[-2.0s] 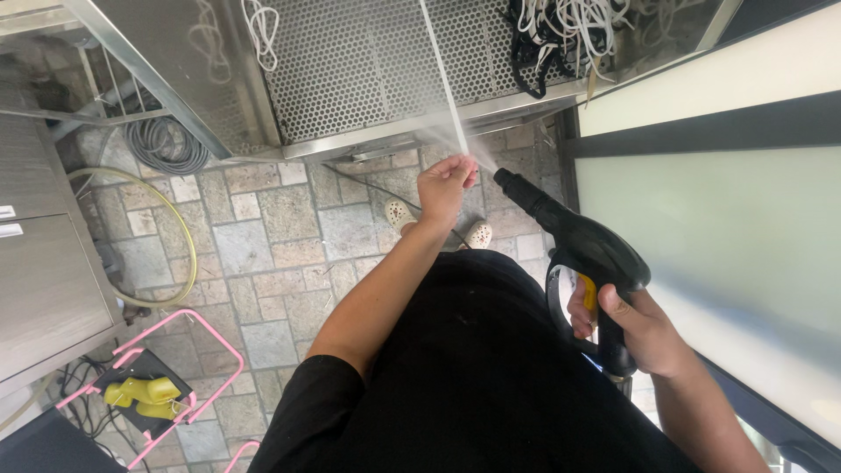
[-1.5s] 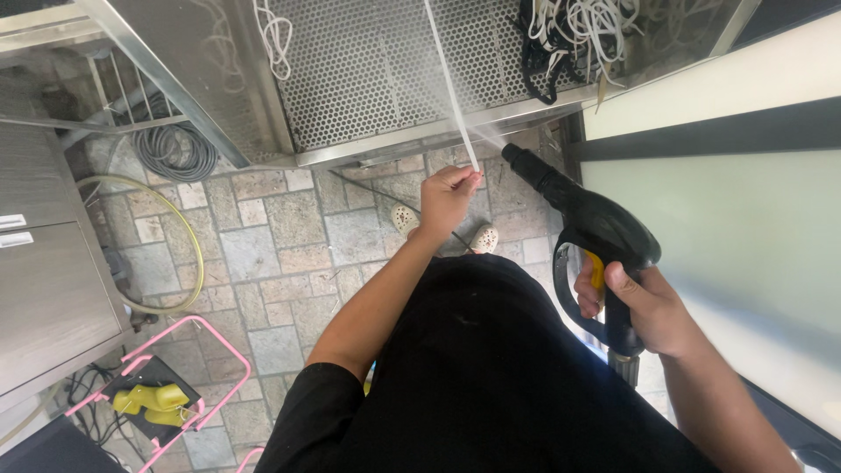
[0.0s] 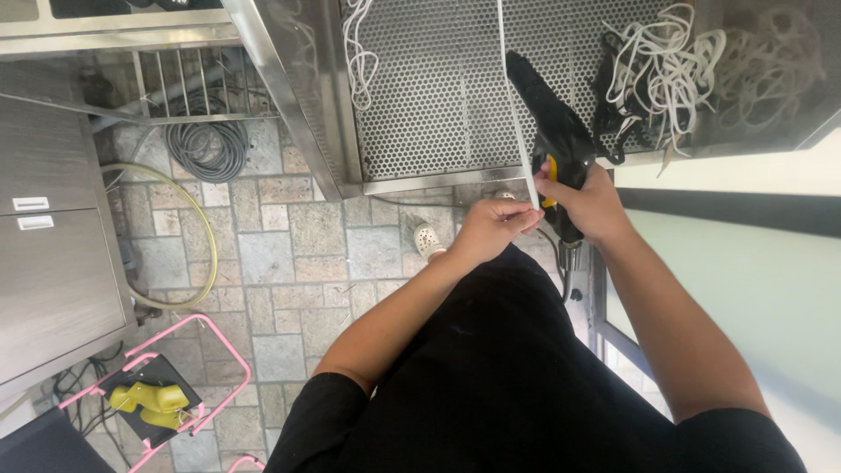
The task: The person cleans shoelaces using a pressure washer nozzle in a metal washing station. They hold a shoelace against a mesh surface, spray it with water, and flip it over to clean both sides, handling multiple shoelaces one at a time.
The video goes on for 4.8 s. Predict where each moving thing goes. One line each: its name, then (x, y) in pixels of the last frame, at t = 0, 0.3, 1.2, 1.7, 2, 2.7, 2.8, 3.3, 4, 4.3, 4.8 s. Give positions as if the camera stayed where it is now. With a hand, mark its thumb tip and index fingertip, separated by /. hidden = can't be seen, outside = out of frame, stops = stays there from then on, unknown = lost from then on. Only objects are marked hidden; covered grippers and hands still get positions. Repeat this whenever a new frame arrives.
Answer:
black pressure washer gun: (562, 142) (581, 125) (677, 153) (662, 138) (668, 81) (644, 7) outside outside outside outside (748, 39)
white shoelace: (510, 92) (522, 76) (499, 61) (497, 50) (498, 47) (499, 46) (498, 44) (501, 46) (499, 49) (490, 48) (476, 19)
left hand: (536, 217)/(542, 213) (552, 208)/(557, 205) (503, 141)/(511, 152) (510, 146)/(518, 160) (512, 148)/(521, 161) (515, 150)/(522, 162) (515, 151)/(522, 162) (515, 154)/(519, 166) (511, 155)/(517, 166) (495, 152)/(500, 160) (467, 98)/(451, 79)
right hand: (542, 185)/(546, 170) (552, 177)/(558, 164) (638, 212)/(640, 218) (623, 192)/(624, 203) (634, 149)/(636, 159) (610, 75)/(614, 85) (607, 50)/(613, 59) outside (634, 42)/(640, 56) (665, 45)/(657, 57) (683, 110)/(675, 109)

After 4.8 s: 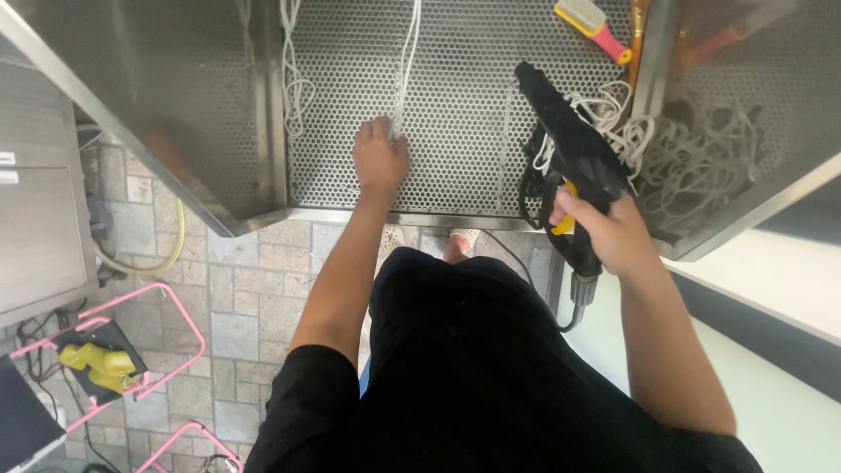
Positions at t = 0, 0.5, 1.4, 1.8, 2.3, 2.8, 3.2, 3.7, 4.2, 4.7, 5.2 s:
black pressure washer gun: (585, 158) (568, 164) (493, 70) (509, 13) (501, 52) (510, 36) stops
white shoelace: (409, 63) (398, 37) (401, 33) (403, 37) (397, 45) (396, 51) (366, 130) (415, 136) (631, 119) hidden hidden
white shoelace: (294, 76) (294, 76) (294, 76) (294, 76) (294, 76) (294, 76) (294, 76) (294, 76) (289, 71) (317, 89) (421, 135)
left hand: (399, 138)/(383, 119) (391, 106)/(386, 105) (390, 146)/(387, 146) (390, 147)/(389, 147) (389, 174)/(383, 174) (376, 227)/(367, 213) (419, 126)/(423, 134) (404, 158)/(408, 156) (334, 89)/(323, 68) (384, 149)/(384, 135) (377, 138)/(382, 123)
right hand: (562, 197)/(559, 193) (540, 196)/(541, 197) (458, 97)/(464, 115) (465, 50)/(471, 68) (483, 71)/(489, 70) (436, 125)/(416, 88) (439, 145)/(422, 163) (479, 125)/(462, 120) (625, 141)/(609, 162) (511, 116)/(528, 83) (459, 107)/(451, 95)

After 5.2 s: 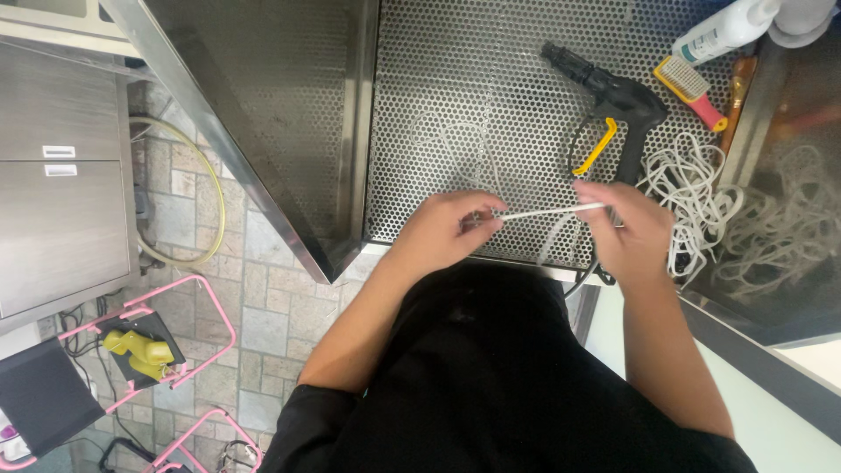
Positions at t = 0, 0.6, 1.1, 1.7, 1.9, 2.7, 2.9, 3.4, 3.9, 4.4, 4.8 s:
white shoelace: (532, 213) (573, 100) (532, 32) (541, 16) (541, 16) outside outside outside (540, 90) (526, 106) (520, 115)
left hand: (500, 226)/(505, 210) (456, 194)/(452, 188) (456, 156)/(459, 152) (472, 122)/(476, 115) (473, 125)/(477, 118) (497, 157)/(506, 156) (511, 175)/(515, 179) (513, 197)/(521, 207) (513, 232)/(516, 252) (482, 253)/(487, 266) (493, 271)/(493, 273)
right hand: (588, 201)/(581, 187) outside/(685, 11) outside outside outside (603, 52)/(593, 56) (622, 137)/(615, 139) (602, 307)/(591, 308) (535, 310)/(531, 306) (505, 282)/(504, 273) (495, 283)/(499, 280)

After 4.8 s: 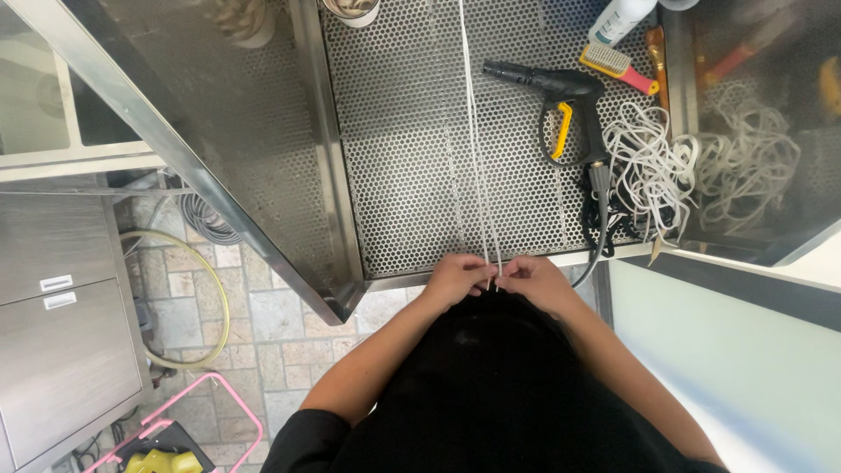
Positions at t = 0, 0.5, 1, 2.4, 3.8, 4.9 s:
black pressure washer gun: (573, 87) (573, 87) (573, 87) (573, 87) (623, 132) (724, 465)
white shoelace: (474, 121) (476, 124) (474, 125) (479, 125) (486, 141) (521, 239)
left hand: (493, 270)/(494, 273) (494, 274)/(493, 270) (491, 272)/(488, 270) (490, 277)/(488, 278) (505, 290)/(503, 294) (540, 308)/(544, 305)
right hand: (499, 281)/(502, 279) (500, 282)/(503, 279) (491, 280)/(493, 270) (499, 263)/(492, 255) (612, 193)/(601, 164) outside

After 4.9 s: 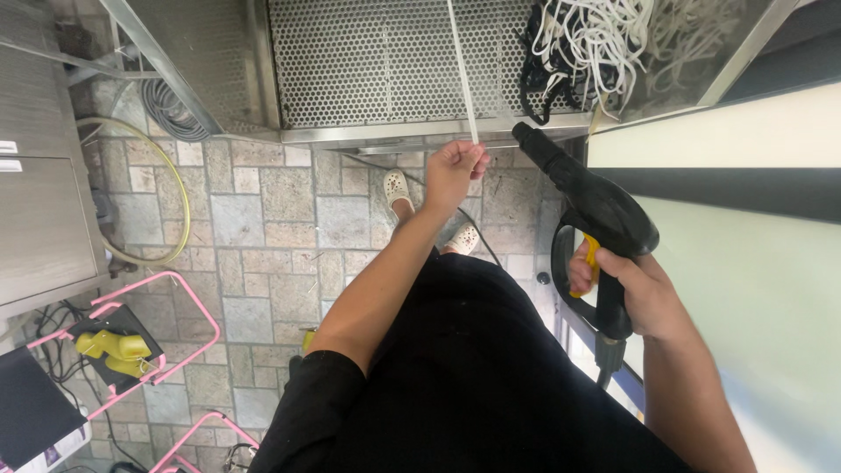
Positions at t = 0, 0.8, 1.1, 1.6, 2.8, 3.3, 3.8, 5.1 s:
black pressure washer gun: (608, 214) (610, 260) (607, 257) (611, 246) (585, 219) (577, 203) (586, 130) (579, 32)
white shoelace: (461, 66) (456, 63) (459, 65) (463, 68) (464, 67) (464, 67) (464, 61) (463, 46)
left hand: (477, 148)/(483, 149) (474, 146)/(479, 150) (474, 147)/(482, 149) (478, 150)/(485, 159) (478, 152)/(481, 164) (476, 156)/(474, 169) (473, 155)/(473, 165) (462, 165)/(463, 171)
right hand: (601, 255)/(584, 261) (594, 293)/(584, 298) (593, 292)/(582, 295) (593, 283)/(586, 292) (568, 254)/(566, 266) (559, 234)/(559, 249) (569, 166)/(566, 182) (554, 78)/(558, 96)

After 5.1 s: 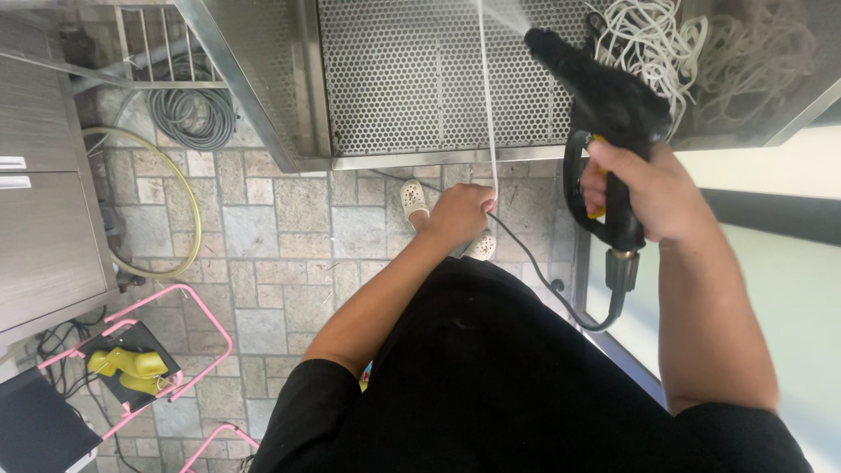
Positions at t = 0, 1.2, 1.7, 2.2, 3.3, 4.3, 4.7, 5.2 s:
black pressure washer gun: (620, 105) (513, 82) (528, 78) (538, 63) outside (554, 9) outside outside
white shoelace: (488, 92) (476, 18) (463, 14) outside outside outside outside outside
left hand: (484, 206)/(485, 211) (480, 56)/(489, 61) (466, 86)/(477, 87) (466, 93)/(474, 93) (477, 91)/(484, 92) (476, 92)/(481, 92) (467, 91)/(474, 92) (440, 83)/(449, 95)
right hand: (595, 148)/(596, 161) (488, 127)/(497, 117) (507, 113)/(514, 121) (521, 97)/(532, 114) outside (535, 49)/(547, 62) outside (538, 35)/(539, 38)

